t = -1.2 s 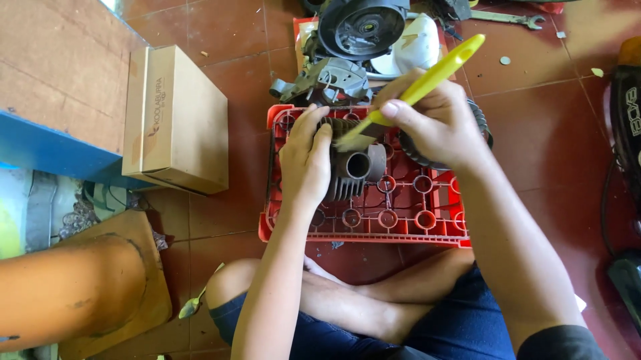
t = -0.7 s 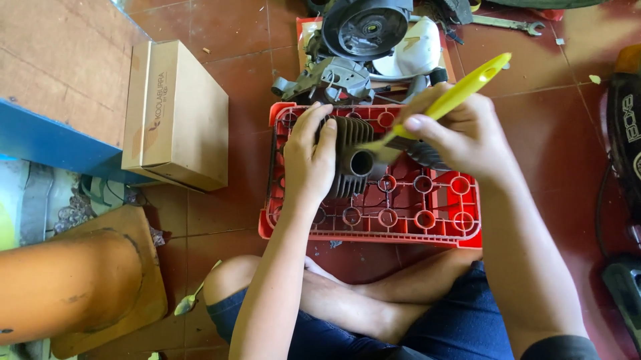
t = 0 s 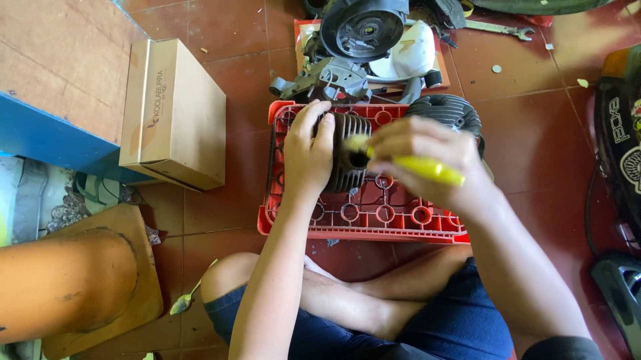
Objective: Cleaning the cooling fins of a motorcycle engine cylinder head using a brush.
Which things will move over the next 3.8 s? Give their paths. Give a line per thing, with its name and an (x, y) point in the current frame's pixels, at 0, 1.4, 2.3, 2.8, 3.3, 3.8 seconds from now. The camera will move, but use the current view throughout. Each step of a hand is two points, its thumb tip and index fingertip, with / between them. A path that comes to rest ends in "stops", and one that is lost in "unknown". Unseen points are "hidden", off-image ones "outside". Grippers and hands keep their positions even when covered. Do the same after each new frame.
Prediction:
yellow-handled paintbrush: (403, 161) (352, 139) (360, 177) (402, 143) (383, 132) (383, 113)
brown finned engine cylinder: (347, 153) (341, 158) (335, 149) (331, 145) (325, 148) (318, 152)
left hand: (328, 116)/(331, 103) (317, 119)/(325, 107) (312, 109)/(323, 104) (302, 103)/(310, 99) (284, 116)/(296, 108) (282, 120)/(296, 111)
right hand: (371, 166)/(375, 157) (329, 170)/(333, 153) (333, 192)/(331, 174) (361, 155)/(367, 145) (351, 146)/(356, 135) (353, 119)/(359, 110)

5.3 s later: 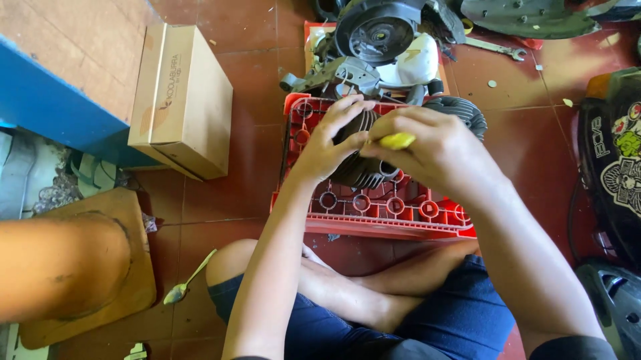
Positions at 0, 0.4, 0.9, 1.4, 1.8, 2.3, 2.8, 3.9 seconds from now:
yellow-handled paintbrush: (389, 141) (392, 153) (429, 138) (418, 166) (426, 156) (413, 118) (398, 93) (396, 117)
brown finned engine cylinder: (358, 152) (360, 152) (375, 143) (375, 135) (375, 135) (360, 133) (359, 139) (359, 141)
left hand: (371, 137)/(374, 105) (373, 136)/(367, 98) (382, 113)/(355, 97) (374, 171)/(368, 87) (378, 175)/(369, 90) (384, 141)/(327, 97) (340, 112)/(349, 88) (346, 119)/(347, 106)
right hand: (371, 149)/(376, 137) (374, 155)/(374, 143) (400, 138)/(405, 133) (396, 172)/(401, 164) (399, 159)/(407, 153) (386, 118)/(395, 114) (376, 90)/(387, 93) (372, 111)/(385, 114)

